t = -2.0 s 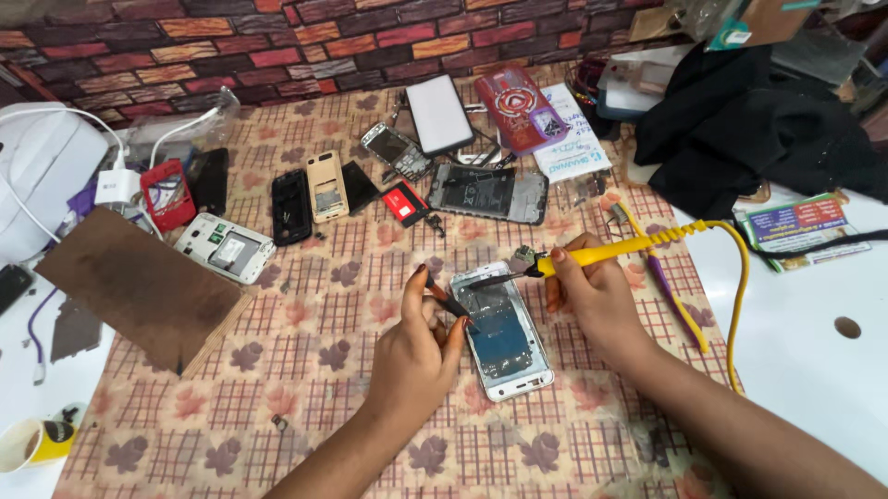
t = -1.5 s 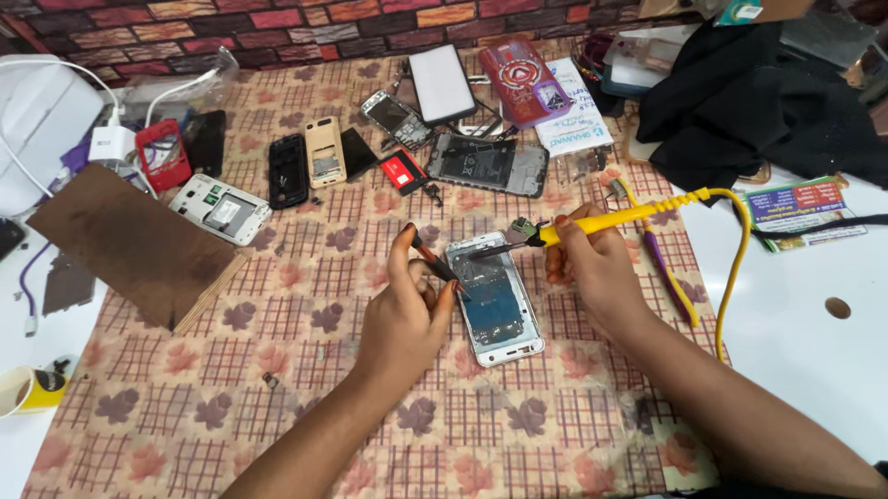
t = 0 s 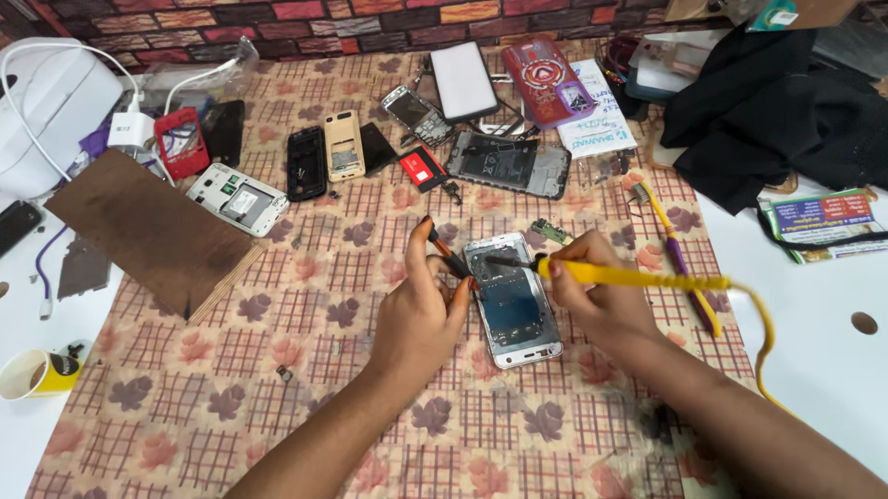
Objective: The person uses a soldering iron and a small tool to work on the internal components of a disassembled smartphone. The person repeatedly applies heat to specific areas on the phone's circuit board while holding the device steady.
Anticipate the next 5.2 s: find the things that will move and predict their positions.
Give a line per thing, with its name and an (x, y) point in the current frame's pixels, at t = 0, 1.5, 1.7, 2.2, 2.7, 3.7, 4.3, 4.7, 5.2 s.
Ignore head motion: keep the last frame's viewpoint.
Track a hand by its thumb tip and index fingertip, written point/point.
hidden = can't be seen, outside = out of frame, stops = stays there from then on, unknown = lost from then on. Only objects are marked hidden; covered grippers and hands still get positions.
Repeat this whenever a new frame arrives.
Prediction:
yellow soldering iron: (599, 274) (579, 332) (576, 338) (595, 276) (585, 311) (572, 327) (603, 276) (595, 282) (597, 262)
left hand: (464, 284)/(420, 224) (452, 283)/(400, 222) stops
right hand: (552, 269)/(563, 267) (532, 316)/(548, 300) (530, 315)/(546, 303) (556, 272)/(556, 268) (536, 303)/(547, 282) (530, 315)/(541, 292) (562, 267)/(564, 267) (554, 273)/(558, 274) (562, 253)/(561, 260)

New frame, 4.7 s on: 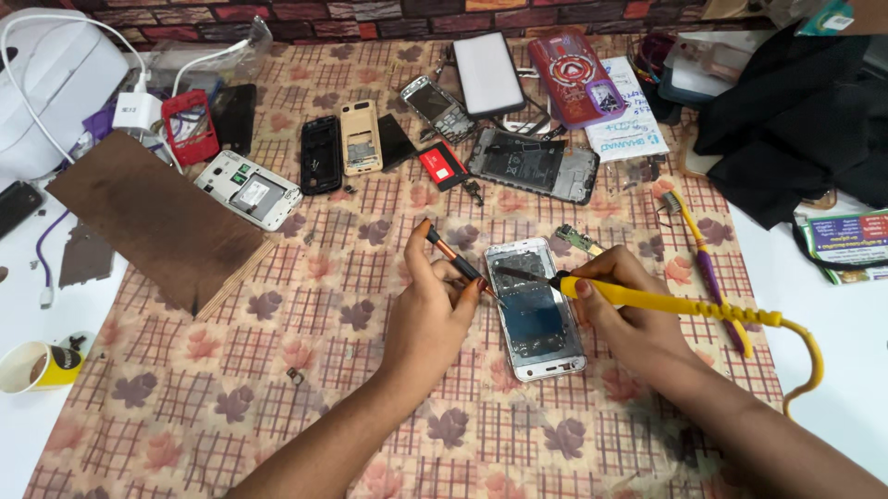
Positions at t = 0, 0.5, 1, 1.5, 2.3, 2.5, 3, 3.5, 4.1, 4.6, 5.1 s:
yellow soldering iron: (622, 295) (625, 274) (625, 276) (624, 277) (625, 277) (626, 272) (627, 271) (632, 269) (625, 293) (617, 313) (626, 303)
right hand: (579, 284)/(582, 285) (588, 263)/(586, 270) (586, 269)/(585, 275) (585, 268)/(585, 275) (586, 270)/(586, 274) (588, 263)/(589, 274) (588, 263)/(589, 273) (596, 260)/(594, 271) (578, 284)/(584, 285) (566, 301)/(578, 298) (578, 294)/(587, 294)

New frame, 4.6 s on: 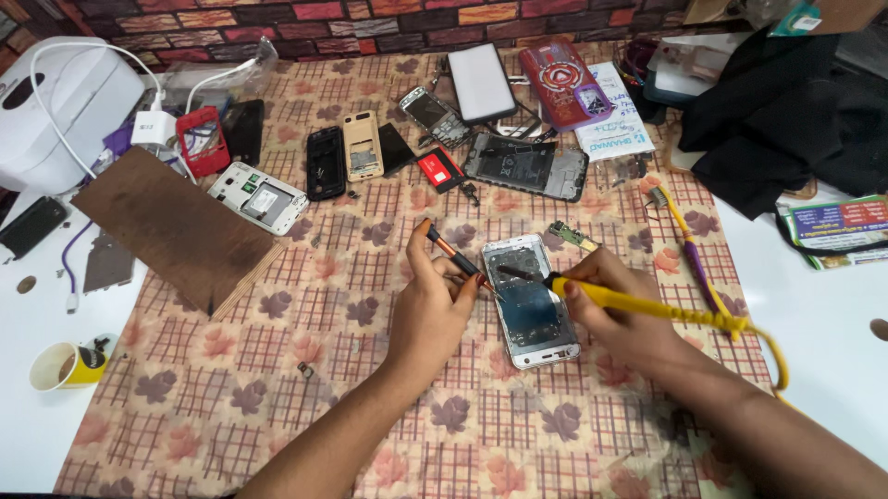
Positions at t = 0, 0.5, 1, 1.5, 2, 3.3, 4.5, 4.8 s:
yellow soldering iron: (610, 298) (619, 289) (619, 280) (620, 270) (613, 282) (629, 266) (627, 275) (624, 279)
right hand: (562, 288)/(573, 285) (573, 281)/(581, 282) (575, 272)/(583, 278) (577, 265)/(579, 270) (568, 276)/(577, 282) (587, 260)/(590, 269) (583, 270)/(590, 276) (577, 272)/(584, 280)

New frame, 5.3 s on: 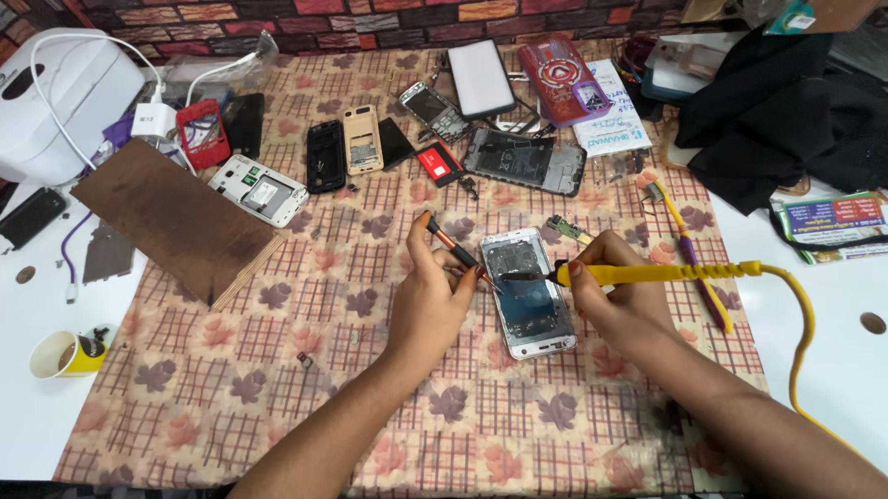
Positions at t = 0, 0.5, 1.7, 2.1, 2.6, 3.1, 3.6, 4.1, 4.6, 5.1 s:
yellow soldering iron: (617, 274) (614, 274) (613, 278) (618, 267) (612, 280) (612, 282) (618, 268) (611, 290) (652, 246) (630, 264)
right hand: (571, 266)/(579, 272) (567, 271)/(578, 273) (568, 270)/(575, 276) (575, 261)/(579, 269) (568, 271)/(575, 276) (568, 276)/(573, 279) (573, 258)/(581, 267) (563, 279)/(577, 279) (610, 240)/(609, 248) (580, 255)/(589, 265)

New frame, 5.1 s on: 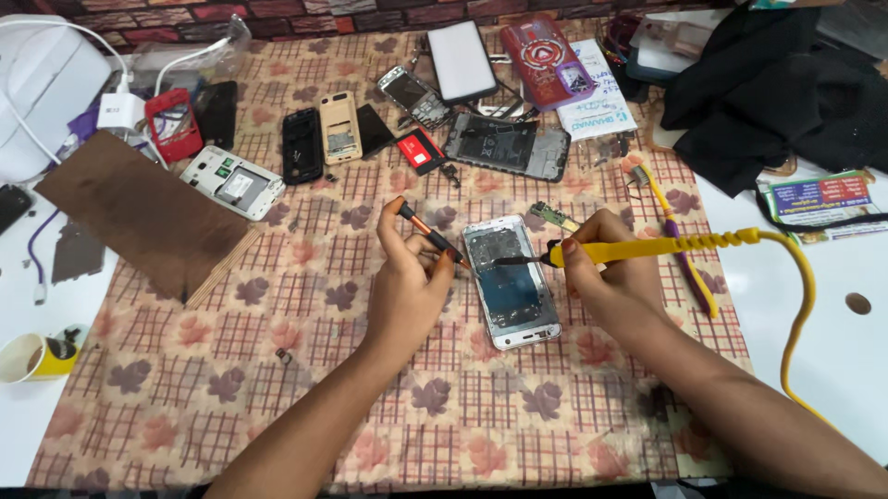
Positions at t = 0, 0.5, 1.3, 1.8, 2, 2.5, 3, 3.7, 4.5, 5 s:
yellow soldering iron: (613, 251) (592, 279) (603, 269) (607, 271) (606, 272) (608, 273) (606, 279) (606, 289) stops
right hand: (563, 243)/(572, 253) (546, 268)/(560, 268) (557, 255)/(570, 259) (555, 257)/(572, 256) (557, 257)/(570, 257) (557, 259)/(573, 256) (558, 263)/(567, 259) (557, 274)/(570, 268) (552, 275)/(565, 270) (547, 274)/(563, 268)

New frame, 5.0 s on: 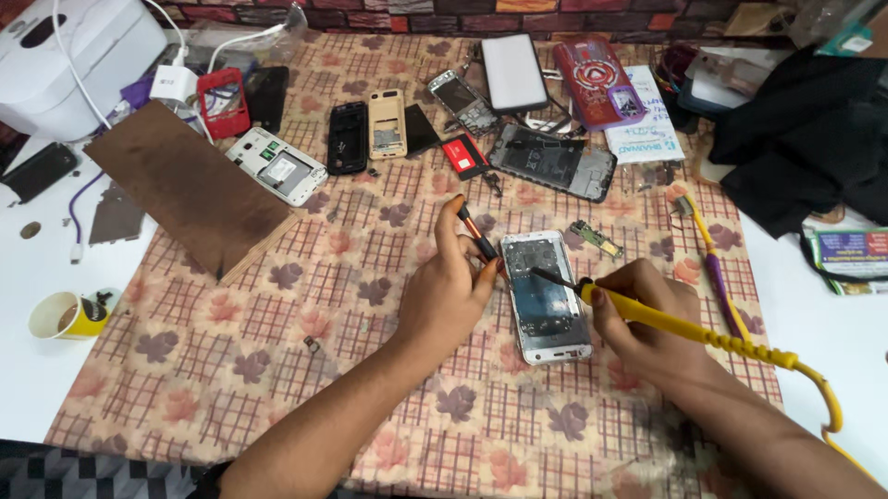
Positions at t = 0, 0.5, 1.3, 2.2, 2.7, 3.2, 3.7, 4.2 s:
yellow soldering iron: (647, 315) (641, 316) (641, 317) (665, 262) (656, 256) (657, 265) (653, 270) (650, 275)
right hand: (593, 293)/(610, 289) (592, 298)/(607, 293) (594, 300)/(609, 294) (618, 256)/(621, 265) (613, 252)/(617, 263) (608, 258)/(617, 268) (604, 264)/(615, 272) (602, 271)/(613, 276)

